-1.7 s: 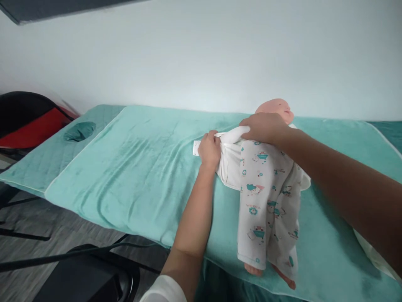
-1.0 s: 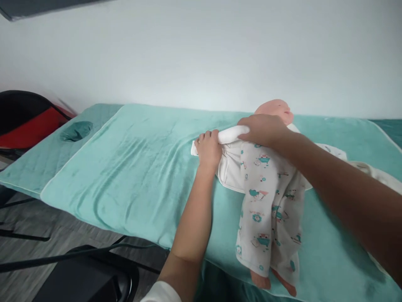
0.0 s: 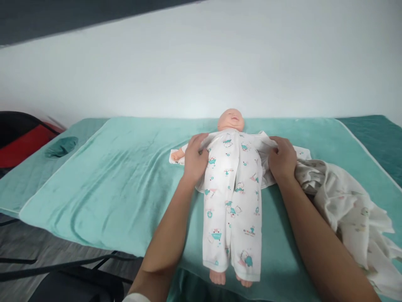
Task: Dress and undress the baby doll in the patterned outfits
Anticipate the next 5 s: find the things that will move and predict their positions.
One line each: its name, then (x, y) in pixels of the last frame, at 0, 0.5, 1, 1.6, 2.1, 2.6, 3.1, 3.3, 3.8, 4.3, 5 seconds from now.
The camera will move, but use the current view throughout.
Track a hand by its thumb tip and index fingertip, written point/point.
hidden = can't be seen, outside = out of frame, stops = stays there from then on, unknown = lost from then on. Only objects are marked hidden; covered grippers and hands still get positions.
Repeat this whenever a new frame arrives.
baby doll: (232, 158) (223, 147) (217, 141) (214, 140) (211, 141) (222, 154) stops
white baby pants with teal print: (232, 201) (232, 201) (232, 201) (232, 201) (232, 201) (232, 201) (227, 197) (226, 200) (227, 205) (230, 207) (230, 213)
white baby shirt with teal print: (266, 159) (266, 166) (263, 162) (262, 166) (261, 165) (257, 159) (269, 166) stops
left hand: (202, 149)/(209, 135) (263, 144)/(264, 144) (252, 142)/(254, 140) (254, 138)/(257, 135) (251, 136)/(258, 133) (223, 137)/(226, 133) (213, 148)/(208, 140) (213, 151)/(208, 144) (208, 151)/(206, 154) (204, 158)/(206, 156) (208, 181)/(203, 168)
right hand: (274, 149)/(269, 138) (271, 146)/(269, 140) (276, 146)/(272, 140) (282, 146)/(277, 140) (282, 144)/(282, 137) (258, 150)/(255, 138) (237, 151)/(237, 139) (217, 145)/(221, 134) (232, 152)/(244, 161) (237, 179)/(247, 174) (238, 173)/(245, 174)

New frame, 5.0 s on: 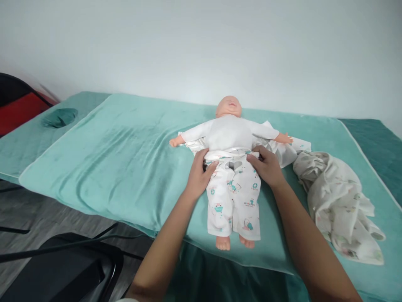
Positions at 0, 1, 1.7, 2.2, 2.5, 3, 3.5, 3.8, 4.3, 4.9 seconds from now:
white baby pants with teal print: (233, 191) (232, 179) (230, 183) (230, 195) (232, 203) (230, 199) (224, 231) (222, 248) (216, 282) outside
left hand: (216, 161)/(211, 149) (226, 164)/(216, 166) (225, 181)/(216, 179) (225, 217)/(208, 213) (227, 237)/(216, 213) (223, 215)/(216, 199) (209, 255)/(212, 235) outside/(173, 294) unknown
right hand: (246, 156)/(251, 158) (248, 155)/(252, 157) (238, 219)/(245, 177) (245, 213)/(252, 200) (239, 244)/(245, 213) (237, 219)/(241, 210) (230, 280)/(236, 259) outside/(261, 286) unknown

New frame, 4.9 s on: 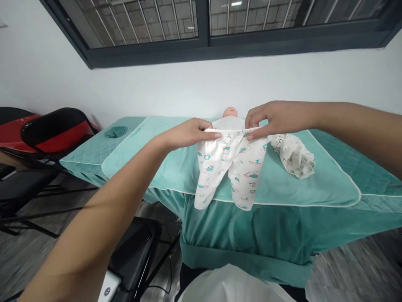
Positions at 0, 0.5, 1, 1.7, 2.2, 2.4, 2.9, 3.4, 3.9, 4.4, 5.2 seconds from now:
baby doll: (229, 125) (229, 125) (229, 125) (228, 126) (206, 113) (188, 114) (178, 123) (181, 125) stops
white baby pants with teal print: (230, 159) (226, 143) (217, 126) (203, 155) (203, 155) (203, 155) (203, 155) (209, 154) (214, 146) (225, 151) (142, 177)
white baby shirt with teal print: (270, 138) (270, 138) (270, 138) (270, 138) (270, 138) (270, 138) (270, 138) (221, 124) (225, 131) (234, 142) (156, 177)
left hand: (222, 138)/(208, 141) (219, 107)/(214, 112) (210, 134)/(210, 128) (227, 130)/(228, 133) (201, 108)/(204, 115) (182, 113)/(184, 119) (172, 126)/(170, 129) (208, 149)/(209, 148) (210, 140)/(213, 136) (233, 145)/(231, 136) (139, 175)/(124, 176)
right hand: (245, 140)/(254, 133) (233, 116)/(239, 123) (224, 115)/(229, 119) (230, 115)/(239, 113) (210, 103)/(213, 106) (191, 104)/(194, 105) (195, 114)/(200, 115) (227, 128)/(228, 129) (235, 138)/(233, 138) (228, 143)/(222, 140) (239, 150)/(238, 149)

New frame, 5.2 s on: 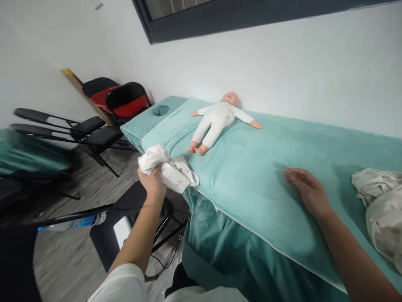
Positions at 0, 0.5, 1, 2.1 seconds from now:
white baby pants with teal print: (165, 166) (134, 204) (136, 212) (138, 214)
white baby shirt with teal print: (175, 173) (143, 214) (142, 222) (145, 211)
left hand: (161, 165)/(149, 161) (131, 205)/(122, 204) (131, 216)/(134, 203) (150, 211)/(143, 206)
right hand: (288, 176)/(286, 172) (285, 181)/(282, 177) (283, 185)/(278, 183) (295, 198)/(289, 196)

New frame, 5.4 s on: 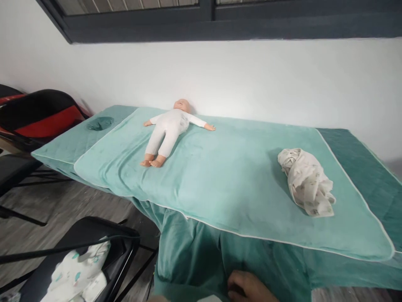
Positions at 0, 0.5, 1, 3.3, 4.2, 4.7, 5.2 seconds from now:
cream patterned baby shirt: (311, 186) (311, 186) (324, 189) (242, 180) (245, 174) (255, 170) (249, 162)
cream patterned baby pants: (291, 161) (291, 161) (294, 159) hidden (332, 189) stops
right hand: (231, 299)/(229, 298) (286, 195)/(287, 187) (291, 171)/(303, 160) unknown

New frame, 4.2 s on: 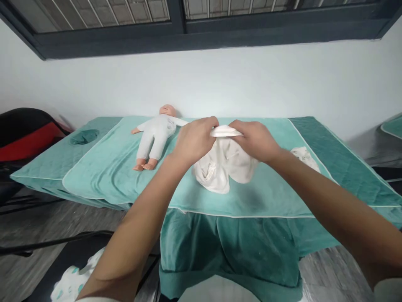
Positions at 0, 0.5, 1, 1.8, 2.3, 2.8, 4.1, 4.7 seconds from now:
cream patterned baby shirt: (223, 158) (232, 155) (227, 149) (222, 162) (222, 155) (223, 148) stops
left hand: (213, 132)/(216, 131) (211, 134)/(218, 130) (189, 138)/(192, 132) (211, 159)/(211, 155) (210, 146)/(207, 141) (212, 137)/(207, 135) (188, 154)/(183, 150) (185, 147)/(179, 141)
right hand: (231, 134)/(228, 136) (237, 140)/(231, 137) unknown

